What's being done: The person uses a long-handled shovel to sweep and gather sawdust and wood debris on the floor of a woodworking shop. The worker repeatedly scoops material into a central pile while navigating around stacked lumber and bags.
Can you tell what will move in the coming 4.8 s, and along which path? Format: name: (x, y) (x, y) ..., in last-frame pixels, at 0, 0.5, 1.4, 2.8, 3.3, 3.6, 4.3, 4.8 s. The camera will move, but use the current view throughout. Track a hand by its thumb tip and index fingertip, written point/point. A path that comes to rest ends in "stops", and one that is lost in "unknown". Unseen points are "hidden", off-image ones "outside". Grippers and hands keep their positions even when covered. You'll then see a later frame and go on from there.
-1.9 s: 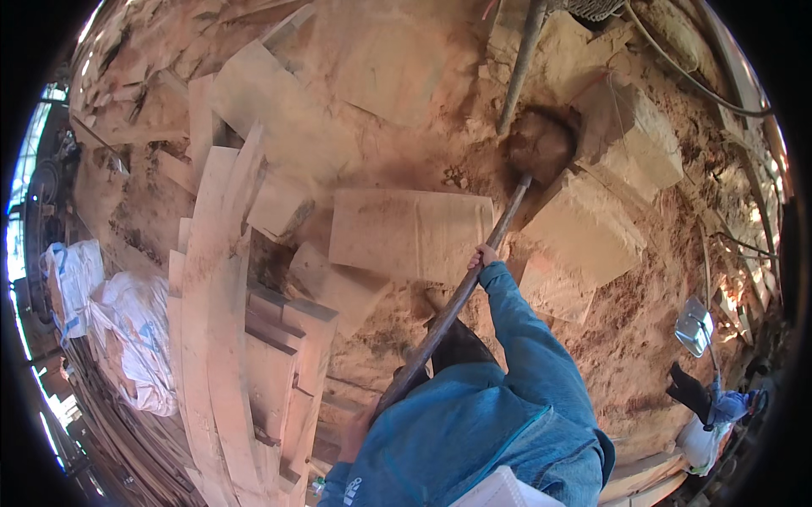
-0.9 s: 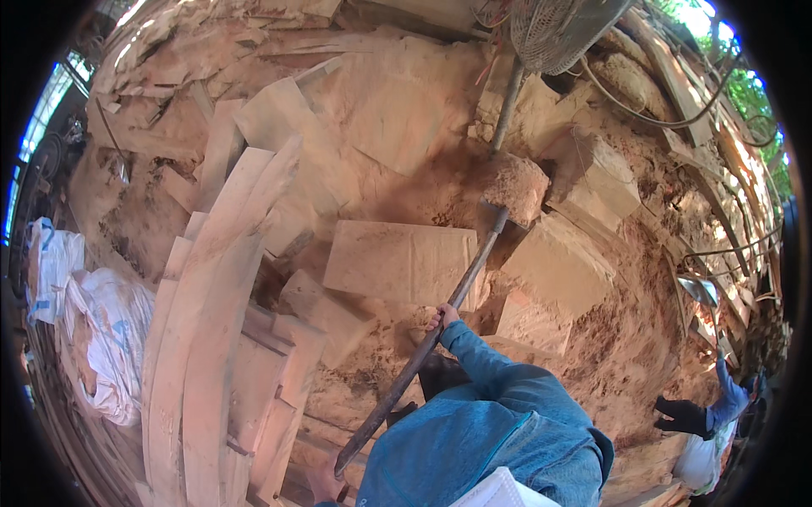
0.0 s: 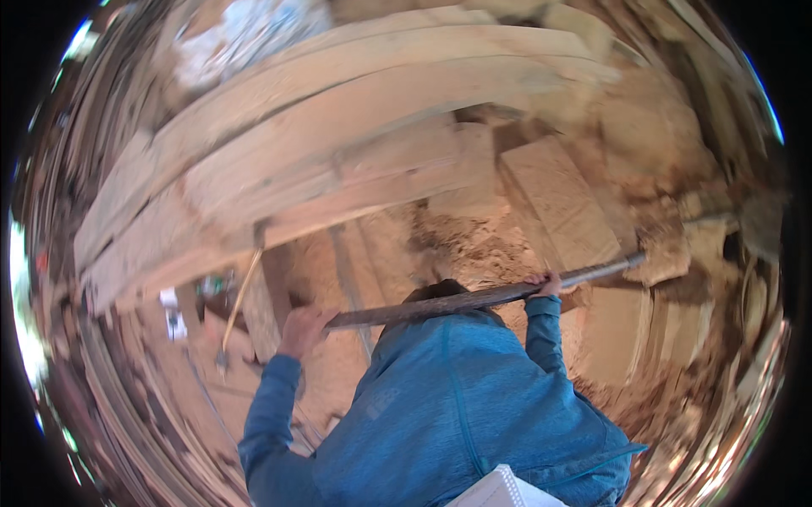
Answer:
long-handled shovel: (514, 293) (532, 243) (263, 32) (487, 181) (516, 253) (533, 238) (622, 112) (625, 120)
left hand: (328, 331)/(337, 314) (346, 332)/(349, 314) (238, 242)/(226, 233) (270, 296)/(268, 286) (257, 238)/(258, 229) (263, 226)/(269, 210) (653, 81)/(667, 74) (679, 78)/(682, 86)
right hand: (548, 267)/(546, 276) (560, 210)/(561, 218) (283, 11)/(287, 12) (455, 175)/(455, 185) (494, 234)/(493, 239) (513, 217)/(511, 222) (574, 91)/(574, 102) (579, 108)/(582, 114)

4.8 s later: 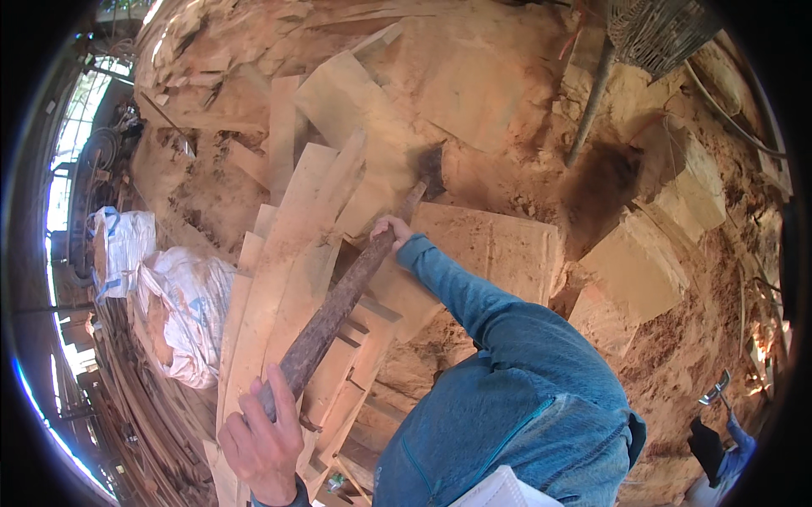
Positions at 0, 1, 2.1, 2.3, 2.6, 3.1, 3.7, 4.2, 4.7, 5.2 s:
long-handled shovel: (376, 251) (371, 223) (386, 273) (400, 290) (413, 268) (422, 238) (455, 284) (467, 284) (470, 279) (462, 271)
left hand: (252, 390)/(263, 373) (193, 344)/(196, 303) (240, 413)/(235, 394) (250, 419)/(245, 404) (241, 411)/(233, 386) (228, 348)/(231, 320) (364, 437)/(353, 418) (392, 426)/(384, 413) (394, 417)/(387, 403) (377, 408)/(371, 391)
right hand: (378, 216)/(384, 221) (373, 216)/(379, 214) (396, 257)/(400, 257) (409, 274)/(412, 274) (421, 250)/(426, 252) (426, 219)/(431, 221) (457, 260)/(457, 263) (469, 261)/(468, 263) (475, 257)/(472, 260) (467, 247)/(466, 250)

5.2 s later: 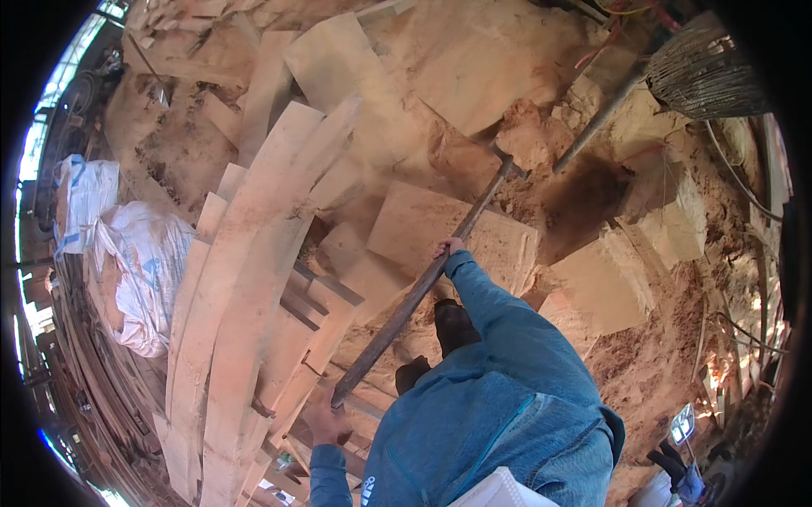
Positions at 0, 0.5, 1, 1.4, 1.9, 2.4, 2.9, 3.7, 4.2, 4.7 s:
long-handled shovel: (439, 264) (452, 271) (455, 275) (463, 273) (443, 316) (375, 404) (305, 409) (152, 390) (160, 383) (224, 349)
left hand: (339, 401)/(334, 384) (365, 404)/(362, 392) (370, 407)/(367, 400) (373, 425)/(368, 420) (367, 452)/(361, 445) (343, 485)/(338, 479) (328, 493)/(323, 489) (235, 471)/(231, 465) (247, 454)/(248, 448) (292, 472)/(289, 469)
right hand: (444, 238)/(443, 241) (456, 248)/(458, 252) (453, 256)/(455, 261) (449, 277)/(448, 282) (427, 312)/(424, 316) (394, 329)/(399, 331) (307, 334)/(312, 336) (142, 354)/(147, 355) (164, 386)/(164, 382) (203, 375)/(212, 382)

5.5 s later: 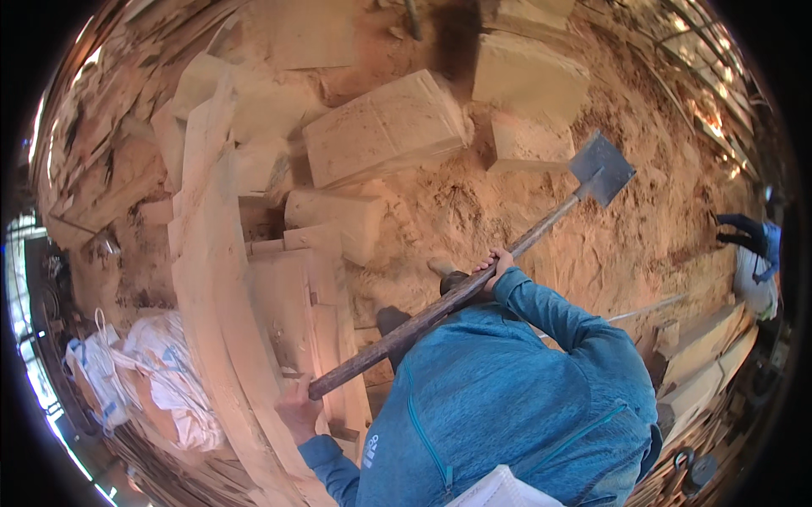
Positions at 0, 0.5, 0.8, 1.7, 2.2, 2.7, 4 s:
long-handled shovel: (480, 280) (444, 287) (403, 261) (502, 317) (556, 222) (542, 204) (525, 185)
left hand: (310, 387)/(310, 380) (264, 364)/(261, 358) (277, 398)/(272, 393) (463, 402)/(500, 408) (533, 168)/(545, 187) (544, 185)/(536, 190) (535, 169)/(528, 169)
right hand: (491, 248)/(494, 256) (449, 260)/(446, 266) (399, 235)/(402, 241) (451, 250)/(473, 253) (584, 405)/(602, 392) (593, 426)/(587, 434) (558, 479)/(552, 484)

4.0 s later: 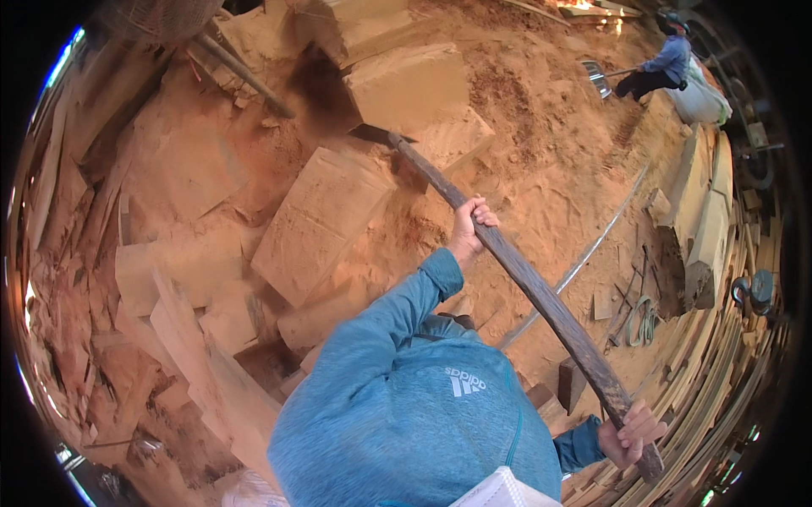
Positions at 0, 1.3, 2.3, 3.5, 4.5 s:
long-handled shovel: (490, 237) (486, 250) (406, 182) (497, 250) (521, 289)
left hand: (481, 198)/(475, 202) (480, 222)/(479, 221) (399, 152)/(402, 160) (497, 212)/(494, 223) (522, 259)/(518, 266)
right hand: (641, 438)/(640, 440) (608, 423)/(610, 430) (537, 327)/(556, 328) (640, 440)/(646, 444) (645, 455)/(656, 452)

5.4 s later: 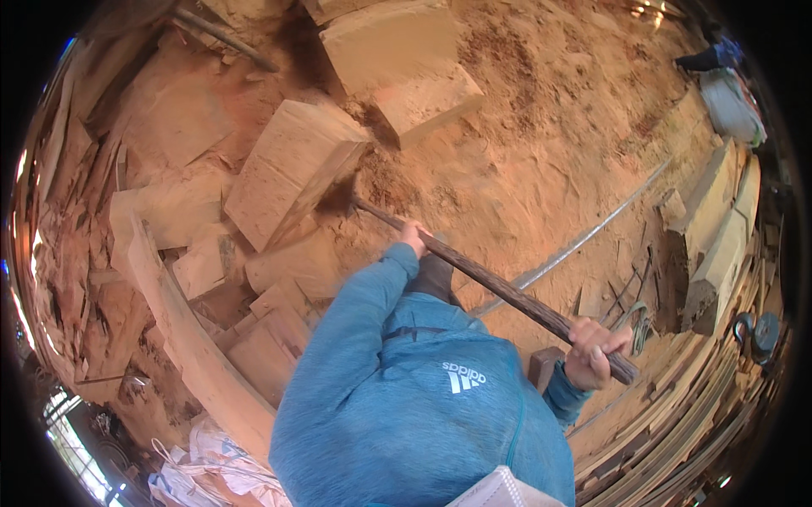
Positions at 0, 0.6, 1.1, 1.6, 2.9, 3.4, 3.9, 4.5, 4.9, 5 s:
long-handled shovel: (435, 246) (493, 210) (497, 234) (489, 230) (516, 263) (530, 290) (507, 301) (547, 312) (546, 300) (544, 298)
left hand: (419, 221)/(416, 227) (474, 198)/(469, 204) (457, 219)/(449, 223) (454, 217)/(447, 220) (496, 246)/(492, 247) (530, 273)/(528, 275) (502, 275)/(499, 279) (534, 297)/(529, 296) (527, 282)/(524, 281) (525, 282)/(522, 281)
right hand: (598, 350)/(613, 345) (694, 361)/(696, 361) (658, 379)/(662, 379) (652, 370)/(655, 370) (681, 441)/(677, 442) (582, 464)/(572, 467) (544, 461)/(537, 464) (624, 488)/(621, 493) (631, 466)/(626, 473) (626, 470)/(620, 477)

